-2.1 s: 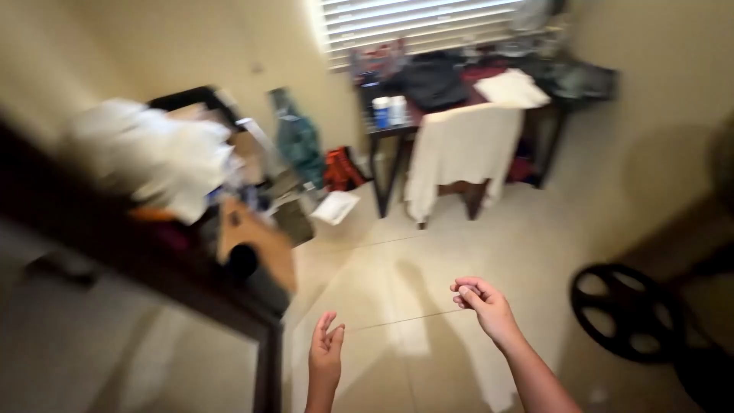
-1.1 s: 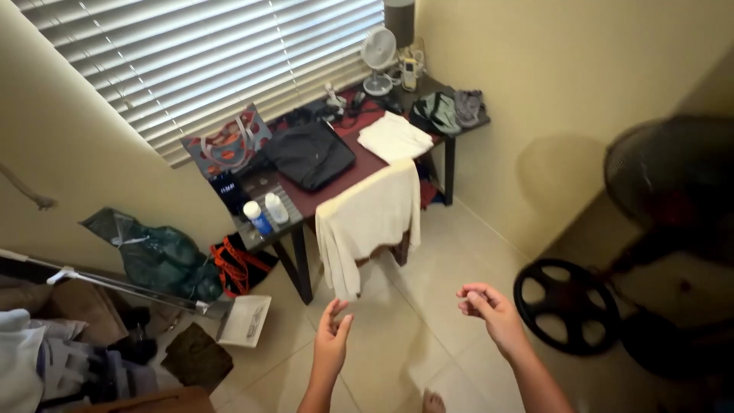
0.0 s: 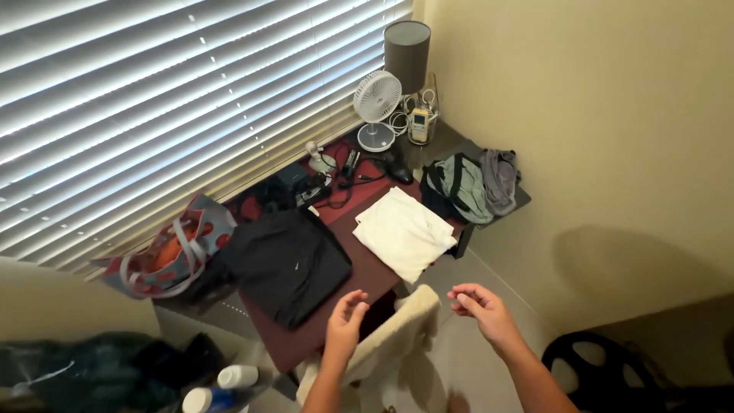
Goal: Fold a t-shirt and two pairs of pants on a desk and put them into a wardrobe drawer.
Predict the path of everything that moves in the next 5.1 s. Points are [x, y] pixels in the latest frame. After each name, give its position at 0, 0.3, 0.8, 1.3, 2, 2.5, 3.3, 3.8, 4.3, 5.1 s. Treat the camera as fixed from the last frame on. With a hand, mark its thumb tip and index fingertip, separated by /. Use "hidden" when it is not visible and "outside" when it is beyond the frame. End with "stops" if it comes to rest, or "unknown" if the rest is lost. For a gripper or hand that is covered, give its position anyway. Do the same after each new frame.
white t-shirt: [404, 233] [404, 233] [385, 204] [389, 165] [391, 89] [341, 119] [350, 203] [345, 185] [353, 239] [339, 201]
left hand: [362, 306]/[361, 294] [371, 269]/[371, 263] [377, 223]/[367, 227] [379, 178]/[383, 167] [380, 76]/[376, 87] [280, 102]/[279, 105] [317, 198]/[304, 190] [234, 200]/[229, 202] unknown
right hand: [464, 293]/[456, 288] [446, 240]/[440, 238] [404, 200]/[413, 184] [391, 178]/[389, 180] [411, 34]/[408, 29] [373, 81]/[365, 68] [417, 229]/[419, 223] [457, 169]/[450, 162] [498, 98]/[491, 103] [409, 184]/[416, 181]

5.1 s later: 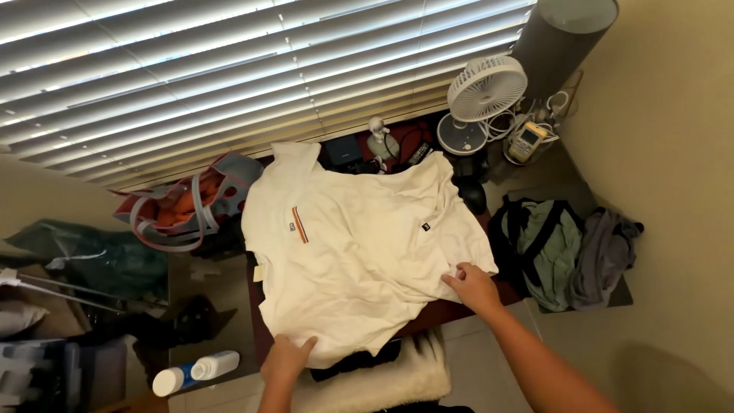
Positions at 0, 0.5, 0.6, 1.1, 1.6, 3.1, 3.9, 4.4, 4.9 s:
white t-shirt: [356, 247] [365, 255] [366, 255] [377, 256] [393, 261] [274, 194] [412, 294] [397, 286] [382, 293]
left hand: [317, 339]/[291, 345] [312, 352]/[294, 365] [319, 360]/[299, 372] [293, 344]/[293, 347] [269, 335]/[269, 329] [188, 387]/[207, 365] [309, 342]/[304, 335] [268, 305]/[266, 311] [277, 329]/[267, 336]
right hand: [447, 276]/[457, 271] [486, 247]/[490, 235] [481, 273]/[493, 254] [521, 276]/[521, 270] [580, 276]/[572, 271] [689, 103]/[696, 106] [548, 307]/[548, 306] [533, 329]/[533, 329] [528, 328]/[532, 328]

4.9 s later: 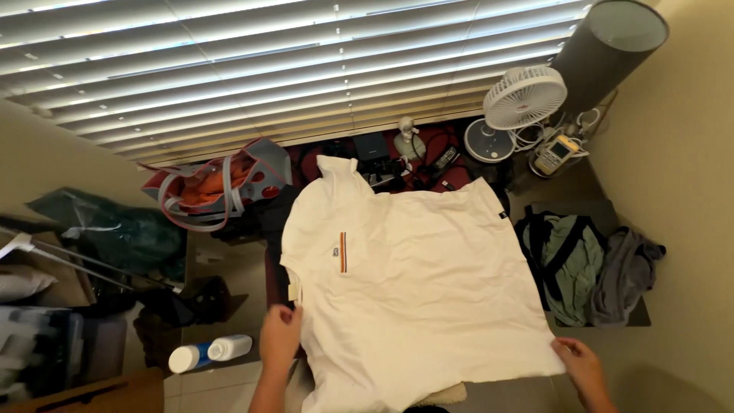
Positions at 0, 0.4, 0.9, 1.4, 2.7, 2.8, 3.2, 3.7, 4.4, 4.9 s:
white t-shirt: [407, 287] [434, 274] [432, 262] [409, 228] [389, 212] [388, 212] [391, 206] [395, 205] [397, 204] [402, 193]
left hand: [300, 310]/[288, 316] [352, 391]/[341, 374] [306, 404]/[314, 391] [297, 220]/[298, 220] [328, 197]/[326, 185] [323, 190]/[324, 181] [319, 183]/[314, 176] [329, 193]/[323, 189] [342, 128]/[341, 114] [341, 110]/[335, 104]
right hand: [553, 341]/[556, 340] [556, 338]/[564, 356] [590, 317]/[581, 329] [551, 231]/[541, 234] [475, 207]/[479, 201] [476, 199]/[485, 194] [444, 243]/[456, 221] [447, 245]/[457, 227] [452, 231]/[460, 213] [453, 228]/[462, 210]

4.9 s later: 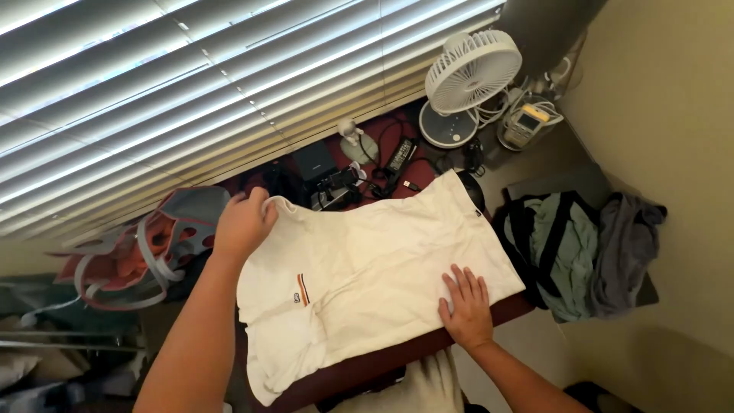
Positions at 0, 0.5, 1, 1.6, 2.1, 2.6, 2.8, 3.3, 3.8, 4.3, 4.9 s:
white t-shirt: [373, 281] [400, 272] [397, 297] [376, 315] [370, 310] [369, 311] [352, 313] [331, 302] [336, 299] [343, 317] [317, 324]
left hand: [275, 207]/[267, 202] [266, 265]/[267, 251] [314, 387]/[310, 369] [238, 314]/[235, 319] [273, 308]/[267, 303] [291, 277]/[283, 267] [381, 265]/[380, 254] [425, 231]/[421, 219] [445, 228]/[464, 226] [427, 221]/[431, 211] [415, 246]/[404, 233]
right hand: [442, 300]/[446, 276] [468, 176]/[463, 157] [526, 250]/[522, 243] [496, 255]/[508, 254] [485, 266]/[493, 262] [479, 270]/[494, 264] [467, 291]/[471, 266] [455, 288]/[461, 280] [455, 284]/[451, 281] [440, 287]/[433, 289] [432, 288]/[424, 292]

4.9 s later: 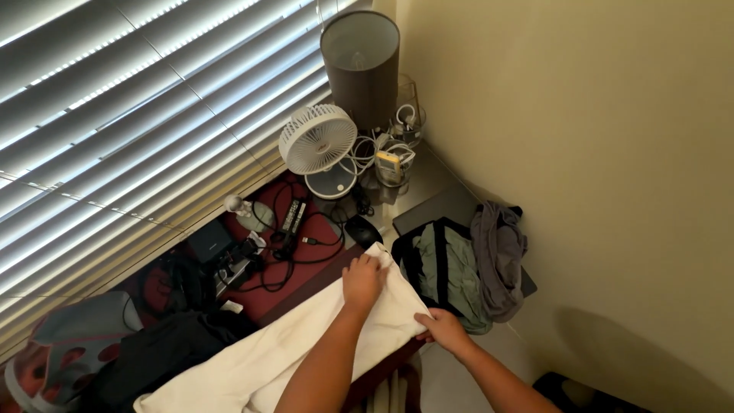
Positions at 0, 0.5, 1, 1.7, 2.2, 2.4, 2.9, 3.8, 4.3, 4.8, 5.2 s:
white t-shirt: [300, 350] [305, 358] [309, 351] [326, 357] [327, 355] [339, 344] [342, 341] [369, 326] [363, 325] [356, 330] [371, 325]
left hand: [388, 273]/[378, 262] [403, 297]/[399, 295] [395, 273]/[399, 268] [365, 309]/[364, 298] [398, 276]/[393, 274] [407, 269]/[402, 262] [433, 334]/[417, 299] [465, 370]/[459, 363] [426, 361]/[405, 354] [391, 365]/[377, 361] [460, 379]/[445, 374]
right hand: [417, 313]/[412, 317] [424, 323]/[421, 329] [425, 347]/[426, 333] [422, 346]/[440, 346] [438, 359]/[434, 348] [453, 361]/[449, 349] [461, 320]/[474, 323] [443, 278]/[445, 267] [398, 288]/[389, 267] [375, 287]/[371, 273] [439, 273]/[458, 264]

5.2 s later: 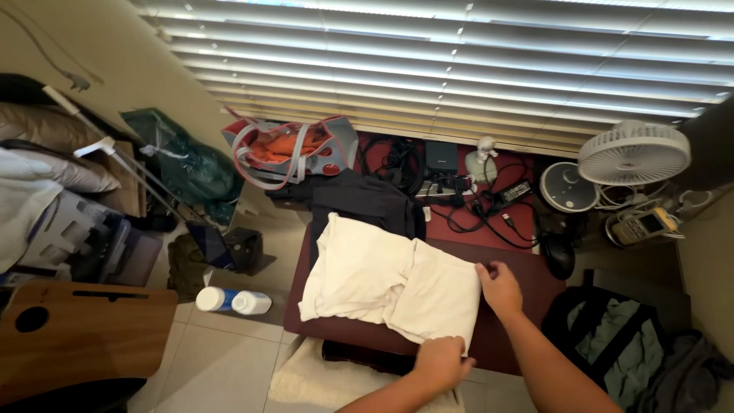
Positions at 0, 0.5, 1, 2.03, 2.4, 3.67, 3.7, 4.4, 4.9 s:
white t-shirt: [392, 285] [385, 284] [355, 291] [319, 294] [347, 309] [448, 256] [449, 259] [301, 358] outside
left hand: [472, 362]/[458, 352] [451, 354]/[441, 349] [318, 323]/[306, 317] [324, 310]/[333, 296] [328, 329]/[347, 309] [422, 269]/[419, 262] [421, 271]/[418, 262] outside/[274, 376] outside
right hand: [478, 267]/[492, 266] [475, 270]/[482, 279] [333, 271]/[337, 258] [334, 348]/[328, 328] [416, 338]/[384, 333] [474, 278]/[464, 274] [474, 279]/[462, 273] [353, 334]/[327, 318] outside

